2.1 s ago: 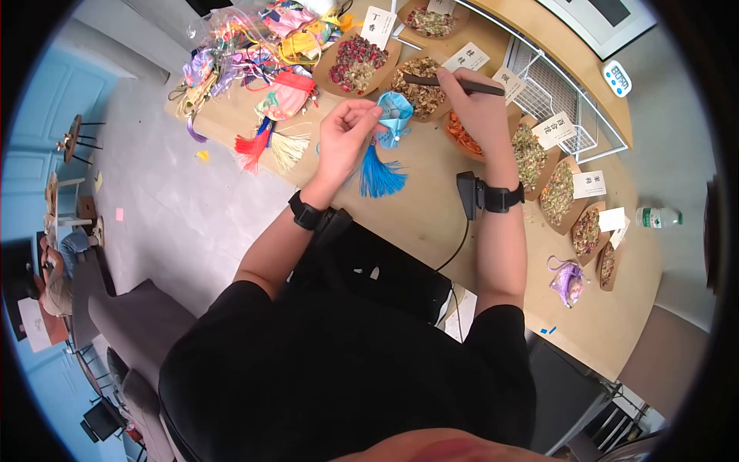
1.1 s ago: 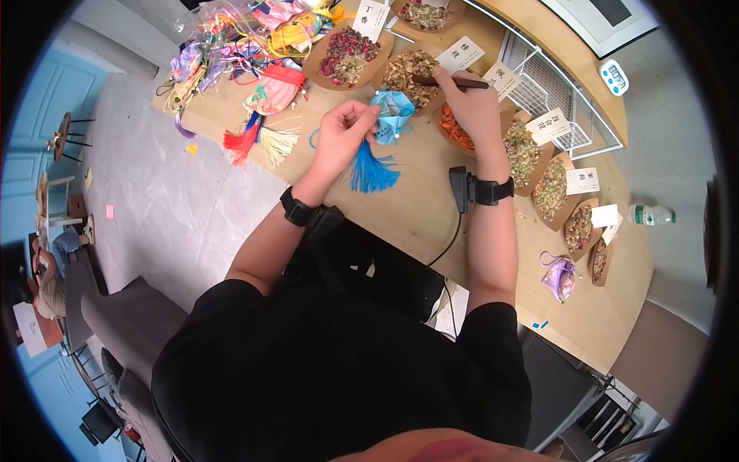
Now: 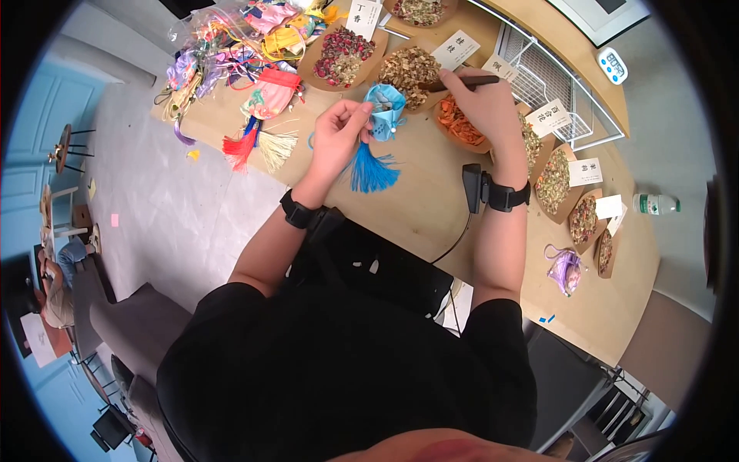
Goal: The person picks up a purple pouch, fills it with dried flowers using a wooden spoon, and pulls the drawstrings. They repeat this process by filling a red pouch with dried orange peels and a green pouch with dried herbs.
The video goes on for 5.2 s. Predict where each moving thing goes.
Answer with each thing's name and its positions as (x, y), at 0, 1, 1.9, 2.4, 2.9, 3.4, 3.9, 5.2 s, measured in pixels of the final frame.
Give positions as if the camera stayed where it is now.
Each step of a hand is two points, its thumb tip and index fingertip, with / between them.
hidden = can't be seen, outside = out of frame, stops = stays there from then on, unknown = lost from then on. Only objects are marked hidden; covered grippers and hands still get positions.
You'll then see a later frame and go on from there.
dark wooden tongs: (463, 83) (436, 90) (437, 87) (454, 78) (417, 87) (452, 81) (436, 81) (443, 83)
right hand: (444, 73)/(454, 84) (419, 80)/(429, 94) (423, 80)/(431, 92) (437, 65)/(443, 84) (403, 82)/(415, 88) (439, 72)/(450, 88) (425, 72)/(432, 86) (430, 74)/(440, 91)

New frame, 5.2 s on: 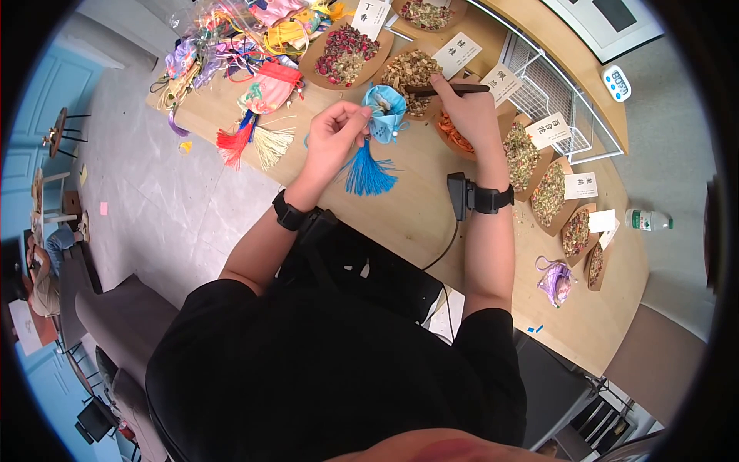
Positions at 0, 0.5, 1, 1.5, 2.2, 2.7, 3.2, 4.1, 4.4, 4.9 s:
dark wooden tongs: (447, 89) (466, 81) (456, 85) (434, 89) (462, 88) (463, 86) (440, 88) (440, 96) (438, 94) (466, 81)
right hand: (435, 79)/(443, 97) (452, 68)/(450, 89) (446, 71)/(452, 95) (424, 81)/(431, 97) (448, 75)/(452, 93) (449, 74)/(456, 93) (433, 77)/(438, 94) (427, 90)/(436, 99) (428, 86)/(435, 98) (452, 68)/(453, 90)

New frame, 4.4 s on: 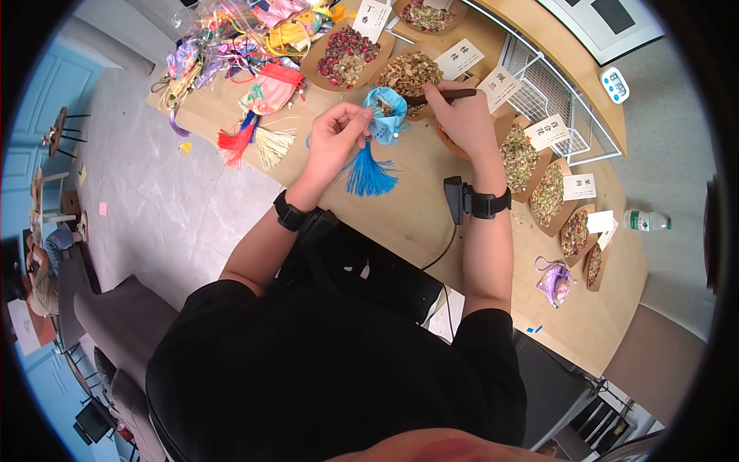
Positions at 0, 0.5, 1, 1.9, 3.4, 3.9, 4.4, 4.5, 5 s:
dark wooden tongs: (439, 96) (466, 83) (441, 91) (426, 85) (460, 87) (466, 86) (444, 88) (453, 84) (464, 85)
right hand: (429, 88)/(435, 100) (453, 70)/(454, 92) (430, 82)/(435, 100) (415, 78)/(424, 91) (445, 75)/(448, 94) (450, 75)/(456, 92) (436, 77)/(438, 96) (444, 73)/(441, 92) (449, 73)/(450, 92)

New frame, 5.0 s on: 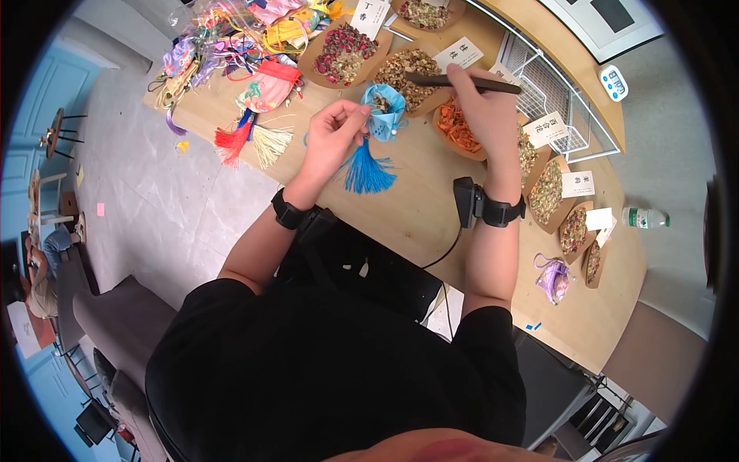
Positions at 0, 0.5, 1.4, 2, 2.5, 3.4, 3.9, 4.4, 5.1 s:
dark wooden tongs: (463, 82) (464, 82) (456, 88) (415, 73) (457, 82) (458, 82) (465, 76) (440, 80) (466, 76)
right hand: (448, 70)/(449, 89) (450, 70)/(457, 90) (445, 72)/(443, 95) (401, 67)/(412, 71) (446, 73)/(453, 92) (445, 70)/(449, 90) (449, 66)/(457, 84) (429, 71)/(431, 91) (453, 65)/(455, 88)

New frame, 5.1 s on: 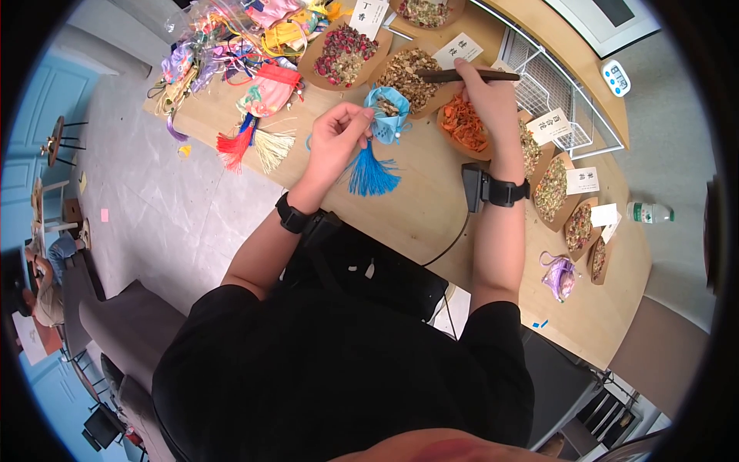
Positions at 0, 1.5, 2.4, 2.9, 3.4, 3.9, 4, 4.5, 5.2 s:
dark wooden tongs: (468, 75) (435, 82) (464, 74) (441, 93) (466, 82) (449, 77) (456, 74) (447, 73) (446, 79)
right hand: (455, 64)/(458, 87) (424, 76)/(432, 84) (452, 61)/(448, 82) (424, 87)/(435, 99) (455, 67)/(460, 89) (439, 66)/(438, 87) (447, 63)/(444, 83) (433, 65)/(440, 82) (438, 69)/(440, 91)

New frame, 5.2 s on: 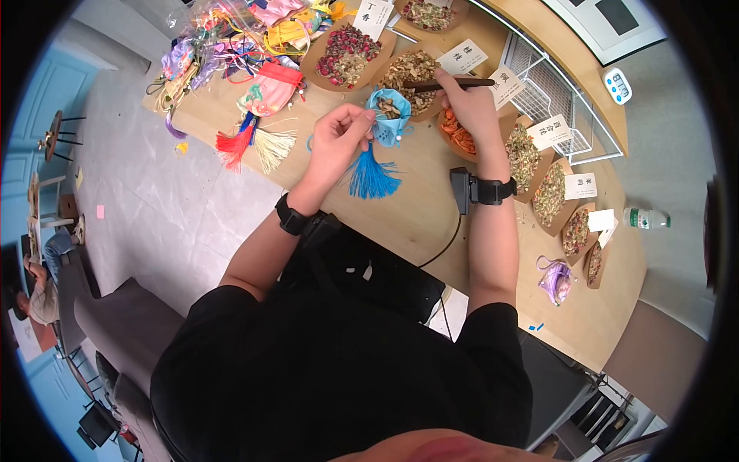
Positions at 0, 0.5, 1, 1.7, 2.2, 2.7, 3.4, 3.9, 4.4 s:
dark wooden tongs: (449, 83) (467, 83) (445, 91) (448, 83) (472, 81) (455, 82) (447, 82) (467, 77) (457, 83)
right hand: (442, 73)/(442, 94) (455, 67)/(451, 88) (433, 86)/(444, 96) (438, 73)/(439, 95) (464, 65)/(457, 85) (445, 73)/(451, 86) (439, 72)/(437, 91) (454, 65)/(451, 88) (446, 72)/(453, 89)

